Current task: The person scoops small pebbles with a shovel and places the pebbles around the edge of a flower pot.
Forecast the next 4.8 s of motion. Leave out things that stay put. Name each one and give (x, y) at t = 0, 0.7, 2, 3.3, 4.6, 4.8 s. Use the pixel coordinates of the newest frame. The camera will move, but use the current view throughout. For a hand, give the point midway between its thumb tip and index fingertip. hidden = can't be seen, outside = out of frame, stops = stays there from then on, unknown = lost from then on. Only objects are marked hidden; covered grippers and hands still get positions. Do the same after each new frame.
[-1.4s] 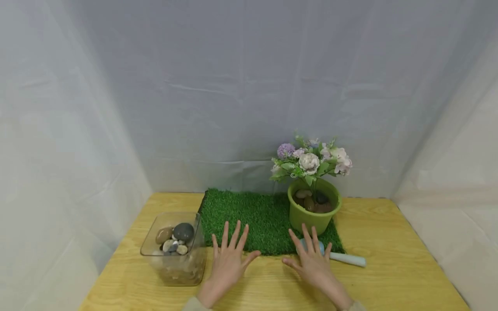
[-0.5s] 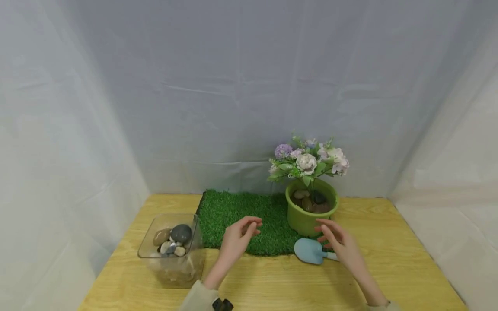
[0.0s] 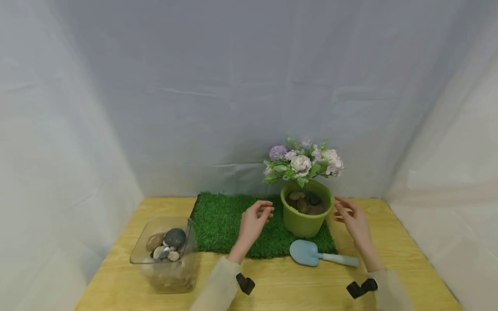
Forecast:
left hand: (266, 204) (273, 196) (276, 196) (275, 197) (273, 201) (276, 206)

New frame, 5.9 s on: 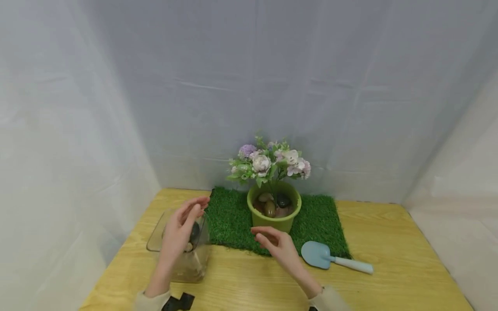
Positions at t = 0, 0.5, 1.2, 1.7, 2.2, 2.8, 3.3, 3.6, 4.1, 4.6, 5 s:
clear container of pebbles: (181, 246) (181, 246) (181, 247) (182, 247) (192, 251) (209, 254) (225, 256) (234, 258) (256, 260) (274, 262) (277, 261)
large dark gray pebble: (194, 230) (194, 230) (190, 229) (190, 229) (200, 234) (218, 237) (233, 239) (241, 241) (261, 242) (278, 244) (281, 244)
left hand: (199, 200) (147, 214) (154, 224) (154, 225) (164, 230) (183, 235) (199, 238) (209, 240) (228, 241) (245, 243) (247, 241)
right hand: (248, 229) (219, 231) (200, 229) (199, 231) (210, 234) (228, 240) (244, 245) (251, 248) (270, 250) (289, 250) (292, 249)

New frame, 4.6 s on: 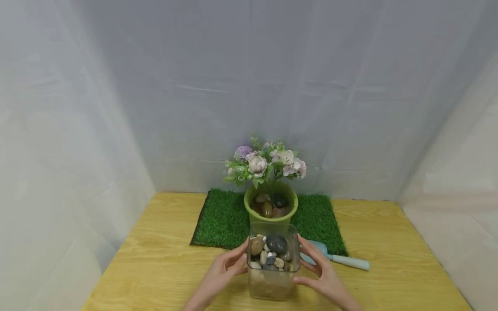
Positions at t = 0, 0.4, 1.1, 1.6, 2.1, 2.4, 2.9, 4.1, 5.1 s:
light blue shovel: (328, 256) (328, 256) (328, 256) (328, 256) (328, 256) (328, 256) (329, 258) (336, 217) (306, 221)
left hand: (243, 244) (246, 242) (241, 227) (251, 229) (253, 235) stops
right hand: (288, 250) (290, 249) (290, 249) (290, 249) (310, 239) (325, 241) (333, 261) (344, 215) (308, 206)

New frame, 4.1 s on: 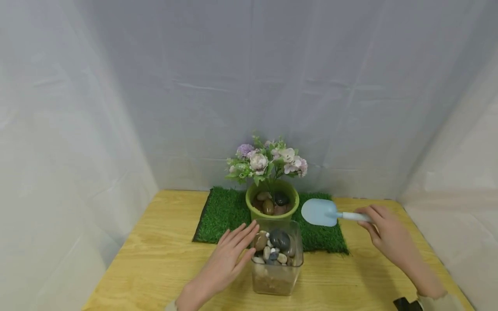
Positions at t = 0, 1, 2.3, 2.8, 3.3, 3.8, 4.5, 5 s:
light blue shovel: (336, 214) (306, 217) (307, 230) (298, 228) (291, 240) (287, 243) (297, 238) (304, 220)
large dark gray pebble: (279, 239) (279, 239) (272, 239) (270, 241) (266, 256) (265, 254) (275, 247) (282, 222)
right hand: (344, 213) (308, 203) (313, 218) (302, 217) (296, 227) (294, 235) (306, 232) (314, 217)

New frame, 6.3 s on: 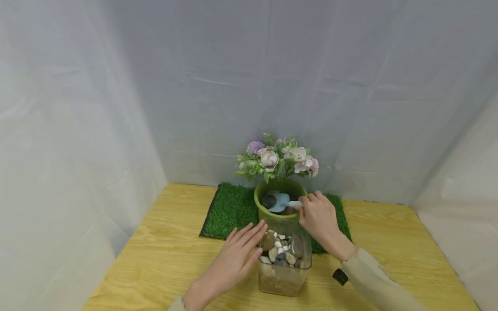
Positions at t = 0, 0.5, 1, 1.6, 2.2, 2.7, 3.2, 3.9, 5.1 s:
light blue shovel: (288, 203) (293, 201) (314, 204) (319, 207) (313, 222) (301, 231) (299, 235) (297, 234) (296, 240)
right hand: (291, 202) (297, 199) (321, 201) (326, 204) (316, 213) (305, 216) (300, 216) (295, 216) (300, 228)

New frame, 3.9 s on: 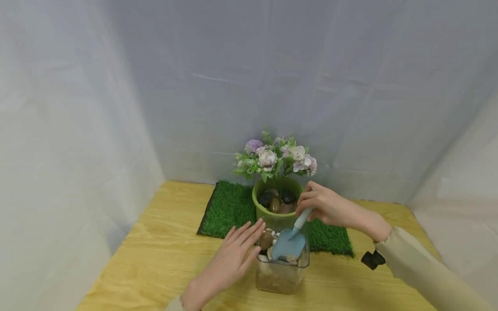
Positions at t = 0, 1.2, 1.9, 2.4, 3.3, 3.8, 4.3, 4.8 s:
light blue shovel: (294, 234) (294, 240) (300, 236) (312, 219) (318, 199) (324, 194) (325, 189) (331, 195)
scoopful of small gray and tan pebbles: hidden (272, 254) (276, 245) (287, 221) (295, 203) (285, 208) stops
right hand: (293, 216) (298, 227) (307, 226) (320, 214) (323, 193) (328, 187) (327, 184) (340, 194)

